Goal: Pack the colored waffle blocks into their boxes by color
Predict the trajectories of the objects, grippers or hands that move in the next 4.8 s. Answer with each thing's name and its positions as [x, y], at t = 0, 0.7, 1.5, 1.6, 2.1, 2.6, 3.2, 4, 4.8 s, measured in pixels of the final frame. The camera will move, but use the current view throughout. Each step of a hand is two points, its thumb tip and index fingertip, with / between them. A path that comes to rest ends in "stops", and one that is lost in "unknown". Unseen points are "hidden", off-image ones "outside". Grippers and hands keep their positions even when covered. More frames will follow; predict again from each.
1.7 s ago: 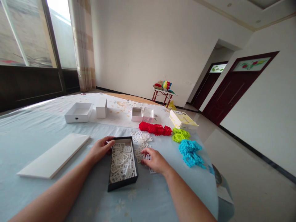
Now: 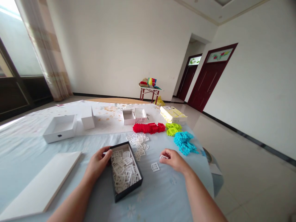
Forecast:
white waffle block: [163, 158] [160, 165] [138, 140] [134, 138] hidden hidden hidden hidden hidden
white waffle block: [155, 166] [157, 168] [138, 140] [134, 139] hidden hidden hidden hidden hidden
handful of white waffle blocks: hidden hidden hidden hidden hidden [150, 145] [151, 147] [138, 142] [123, 168]
left hand: [113, 150]/[113, 149] [114, 151]/[113, 149] [112, 151]/[113, 149] [112, 151]/[113, 148] [112, 151]/[113, 149] [112, 151]/[112, 148] [108, 151]/[109, 149] stops
right hand: [161, 162]/[161, 159] [157, 170]/[157, 166] [136, 141]/[135, 139] [132, 141]/[130, 138] [134, 149]/[132, 144] [149, 147]/[150, 141] [150, 150]/[149, 145] [136, 142]/[135, 137] [135, 160]/[134, 155]

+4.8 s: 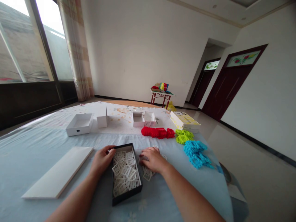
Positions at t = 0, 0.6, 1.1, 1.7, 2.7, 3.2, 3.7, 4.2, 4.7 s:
handful of white waffle blocks: hidden hidden [145, 159] [148, 156] [130, 155] [126, 167] hidden hidden hidden
left hand: [115, 149]/[117, 148] [115, 149]/[117, 148] [115, 150]/[117, 148] [115, 149]/[117, 148] [115, 149]/[117, 148] [119, 151]/[119, 145] [127, 158]/[124, 143] [115, 145]/[114, 145] [114, 147]/[116, 147]
right hand: [141, 163]/[140, 158] [144, 161]/[149, 147] [140, 164]/[140, 150] [146, 158]/[144, 154] [135, 154]/[132, 143] [161, 155]/[161, 147] [151, 178]/[152, 155] [151, 172]/[151, 156] [146, 170]/[148, 155]

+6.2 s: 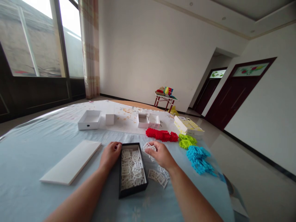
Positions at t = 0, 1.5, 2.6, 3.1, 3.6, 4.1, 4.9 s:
handful of white waffle blocks: [149, 150] [131, 156] hidden hidden hidden hidden hidden
handful of white waffle blocks: hidden [159, 172] [161, 166] [141, 151] [134, 163] hidden hidden
right hand: [146, 150]/[146, 147] [161, 184]/[162, 168] [160, 169]/[162, 165] [140, 151]/[142, 150] [152, 156]/[151, 153] [151, 180]/[151, 172] [157, 187]/[150, 180]

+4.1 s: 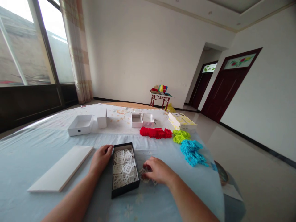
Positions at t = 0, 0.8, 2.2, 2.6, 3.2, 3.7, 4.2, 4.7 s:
handful of white waffle blocks: [145, 175] [148, 179] [129, 168] hidden hidden hidden hidden hidden
pair of white waffle blocks: hidden hidden [153, 179] [151, 180] [140, 157] [130, 168] hidden hidden
right hand: [143, 178]/[144, 170] [149, 184]/[142, 178] [158, 185]/[157, 175] [150, 189]/[147, 177] [137, 162]/[141, 157] [145, 152]/[145, 151] [157, 147]/[156, 148] [206, 136]/[207, 134]

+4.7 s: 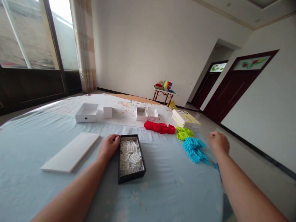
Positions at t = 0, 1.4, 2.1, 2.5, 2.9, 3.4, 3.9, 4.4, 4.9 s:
black cardboard box: [131, 158] [138, 152] [139, 157] [139, 156] [137, 153] [136, 152] [136, 152] [139, 152] [139, 144]
white foam sheet: [73, 151] [84, 150] [136, 140] [141, 147] [138, 150] [137, 149] [136, 148] [139, 148] [140, 141]
left hand: [119, 137]/[121, 137] [95, 144]/[86, 135] [140, 141]/[130, 129] [144, 143]/[138, 141] [137, 147]/[134, 141] [139, 158]/[134, 141] [139, 159]/[133, 142] [124, 141]/[125, 137] [118, 138]/[121, 137]
right hand: [212, 136]/[212, 134] [147, 153]/[146, 149] [149, 149]/[145, 144] [149, 148]/[146, 142] [146, 150]/[144, 143] [143, 158]/[144, 143] [143, 158]/[143, 144] [137, 165]/[147, 141] [135, 165]/[145, 140]

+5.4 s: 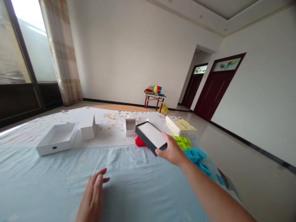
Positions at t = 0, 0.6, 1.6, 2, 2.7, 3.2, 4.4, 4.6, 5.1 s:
black cardboard box: [151, 138] [161, 128] stops
white foam sheet: [152, 134] [161, 126] stops
white cardboard box: [143, 121] [143, 121] [144, 126] [147, 120] [120, 178] [119, 176] [120, 180] [120, 182] [124, 182]
white molded insert tray: hidden hidden hidden [146, 119] [119, 176] [116, 173] [117, 179] [114, 181] [137, 141]
left hand: [102, 177]/[107, 171] [103, 179]/[107, 173] [104, 179]/[110, 174] [104, 178]/[110, 173] [100, 174]/[92, 165] [105, 171]/[96, 161] [100, 173]/[99, 162] [100, 174]/[99, 163] [102, 176]/[101, 167]
right hand: [157, 150]/[161, 133] [160, 131]/[166, 128] [143, 132]/[142, 132] [149, 128]/[146, 128] [135, 204]/[130, 202] [114, 186]/[112, 179] [111, 202]/[108, 184] [113, 190]/[111, 180] [140, 143]/[136, 136]

